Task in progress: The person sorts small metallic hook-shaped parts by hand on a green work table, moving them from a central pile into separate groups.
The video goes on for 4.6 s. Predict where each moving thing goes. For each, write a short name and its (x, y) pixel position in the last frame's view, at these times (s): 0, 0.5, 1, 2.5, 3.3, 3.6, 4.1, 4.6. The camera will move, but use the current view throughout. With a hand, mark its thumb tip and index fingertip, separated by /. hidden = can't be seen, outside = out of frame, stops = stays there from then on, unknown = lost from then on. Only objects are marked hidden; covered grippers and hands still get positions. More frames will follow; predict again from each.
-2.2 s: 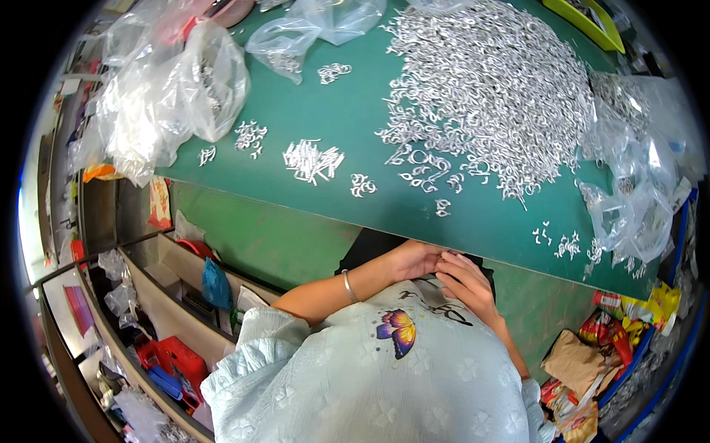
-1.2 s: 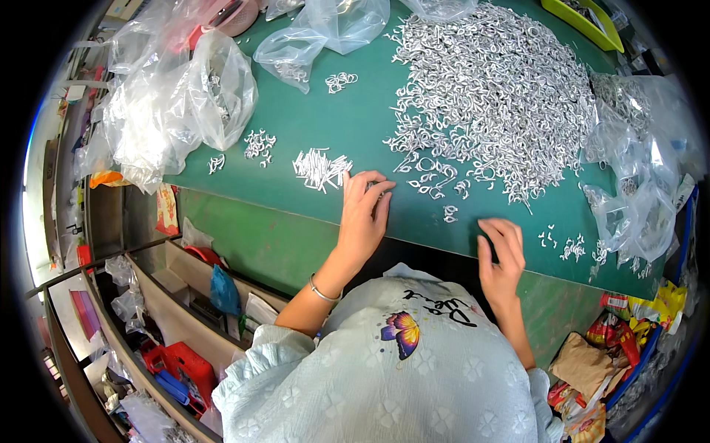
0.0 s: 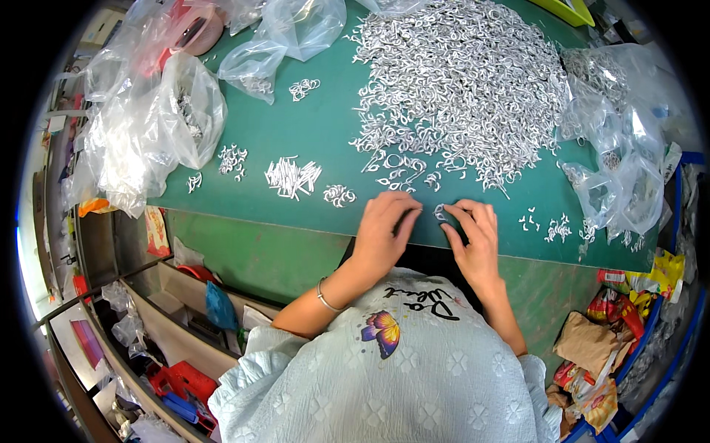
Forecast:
left hand: (413, 211)/(416, 203) (354, 200)/(355, 193) (376, 197)/(382, 188) (406, 242)/(425, 220) outside (316, 352)/(323, 345) (392, 204)/(389, 190) (413, 184)/(413, 174)
right hand: (444, 227)/(447, 208) (438, 222)/(443, 212) (458, 209)/(464, 208) (515, 219)/(517, 208) (436, 198)/(432, 181) (420, 199)/(413, 187) (462, 186)/(463, 174) (462, 194)/(465, 186)

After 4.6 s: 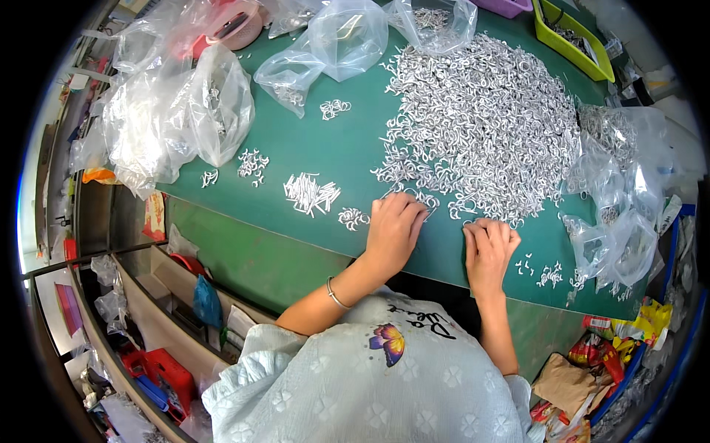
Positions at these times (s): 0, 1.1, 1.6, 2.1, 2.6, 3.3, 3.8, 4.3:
small metal ring part: hidden hidden hidden hidden (512, 222) (477, 237) (346, 106) hidden
thin metal pin: hidden hidden (435, 239) (396, 216) (425, 232) hidden hidden hidden
left hand: (423, 217)/(424, 209) (400, 217)/(401, 204) (436, 242)/(445, 237) (399, 218)/(408, 213) (427, 240)/(438, 230) (459, 245)/(466, 233) (343, 118)/(349, 110) (366, 146)/(374, 125)
right hand: (466, 233)/(470, 226) (489, 221)/(490, 213) (486, 230)/(488, 218) (435, 227)/(443, 200) (513, 227)/(518, 221) (482, 233)/(484, 229) (473, 235)/(474, 227) (474, 205)/(498, 177)

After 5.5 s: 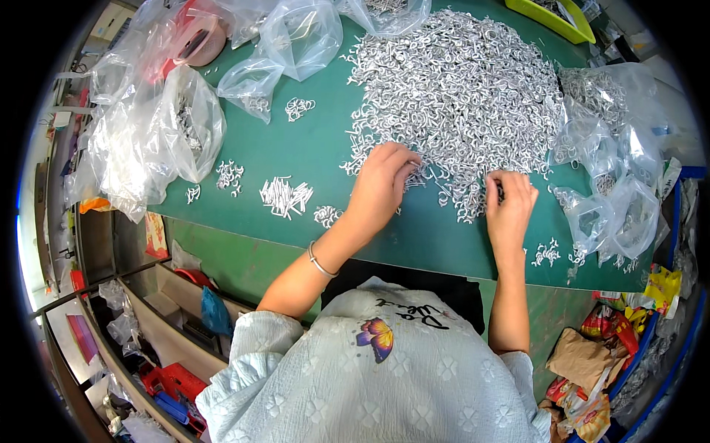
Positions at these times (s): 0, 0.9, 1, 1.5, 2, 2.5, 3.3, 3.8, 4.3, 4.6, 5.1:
small clear plastic bag: (575, 133) (575, 133) (575, 133) (575, 133) (575, 133) (575, 133) (584, 143) (563, 119) (559, 116) (561, 119) (584, 134)
left hand: (408, 167)/(416, 158) (410, 175)/(410, 169) (412, 174)/(411, 168) (416, 178)/(416, 170) (428, 185)/(432, 175) (412, 185)/(411, 171) (416, 183)/(418, 169) (551, 148)/(559, 133) (549, 139)/(548, 131) (550, 142)/(550, 134) (571, 161)/(580, 149)
right hand: (488, 181)/(491, 176) (455, 192)/(457, 180) (447, 192)/(448, 178) (432, 185)/(435, 179) (451, 175)/(446, 176) (602, 156)/(603, 154) (601, 153)/(606, 147) (591, 128)/(585, 131) (557, 169)/(567, 151) (571, 160)/(571, 157) (664, 90)/(667, 88)

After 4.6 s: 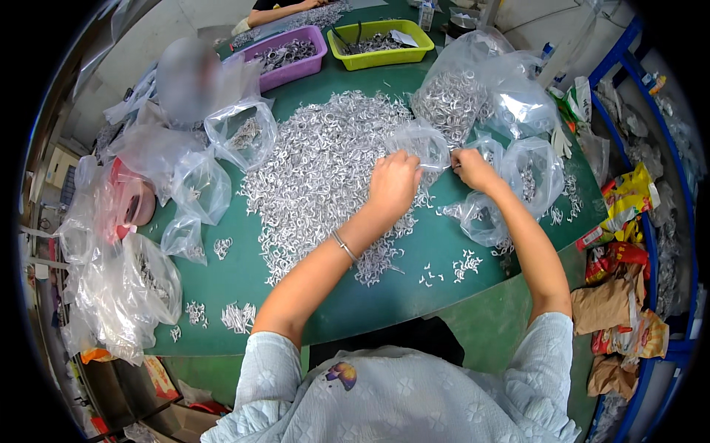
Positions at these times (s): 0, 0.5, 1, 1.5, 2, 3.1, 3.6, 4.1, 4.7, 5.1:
small clear plastic bag: (419, 145) (446, 142) (437, 148) stops
left hand: (418, 172)/(414, 166) (443, 175)/(445, 160) (345, 264)/(345, 243) (330, 277)/(328, 260) (347, 289)/(350, 271) (345, 287)/(340, 265) (336, 276)/(334, 263) (323, 276)/(312, 254) (355, 291)/(359, 272) (321, 287)/(316, 271)
right hand: (457, 168)/(456, 165) (493, 37)/(497, 31) (396, 266)/(396, 241) (358, 287)/(348, 276) (348, 240)/(345, 235) (561, 208)/(564, 209) (375, 273)/(371, 254) (374, 252)/(370, 247) (372, 249)/(369, 247) (370, 256)/(369, 254)

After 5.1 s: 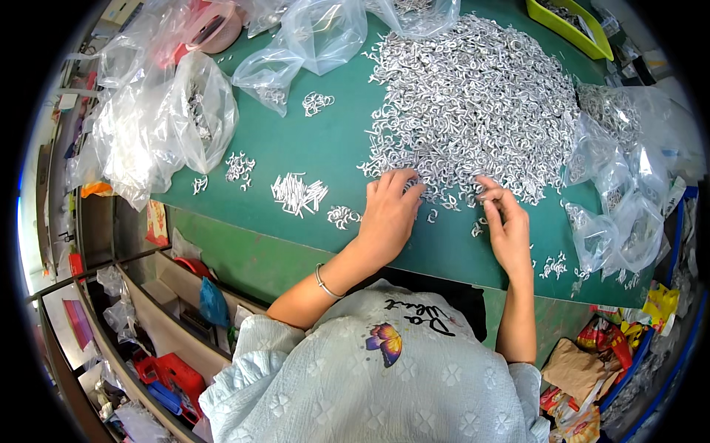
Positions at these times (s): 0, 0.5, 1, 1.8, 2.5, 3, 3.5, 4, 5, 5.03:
left hand: (416, 204)/(424, 184) (425, 222)/(442, 208) (421, 197)/(434, 185) (425, 205)/(434, 187) (435, 255)/(446, 242) (442, 257)/(453, 237) (440, 260)/(454, 243) (443, 259)/(456, 242) (409, 171)/(411, 166) (411, 174)/(413, 169)
right hand: (485, 202)/(486, 199) (484, 222)/(485, 221) (495, 192)/(500, 185) (488, 213)/(490, 215) (500, 206)/(503, 201) (471, 236)/(473, 230) (501, 195)/(506, 197) (471, 221)/(478, 219) (489, 195)/(494, 193) (490, 195)/(495, 193)

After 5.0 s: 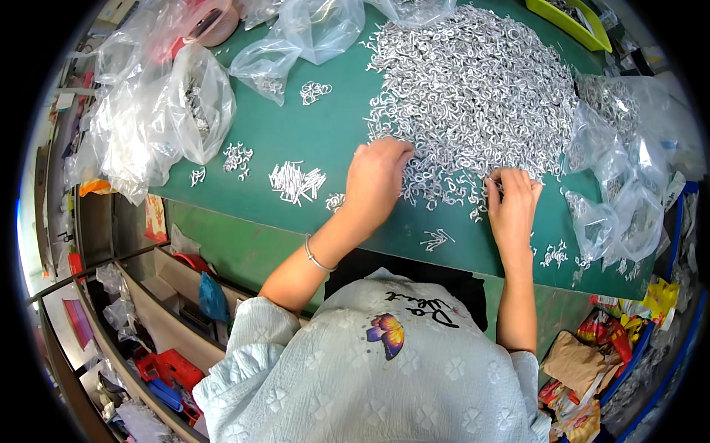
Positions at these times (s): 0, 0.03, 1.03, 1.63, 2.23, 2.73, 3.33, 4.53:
left hand: (408, 158)/(410, 152) (410, 161)/(412, 156) (439, 162)/(446, 141) (436, 158)/(440, 148) (432, 161)/(428, 155) (421, 170)/(421, 163) (422, 205)/(424, 190) (428, 185)/(429, 179)
right hand: (489, 182)/(494, 180) (490, 182)/(495, 180) (476, 182)/(480, 178) (502, 183)/(501, 176) (482, 165)/(483, 159) (505, 166)/(502, 158) (459, 201)/(462, 187) (453, 187)/(453, 182)

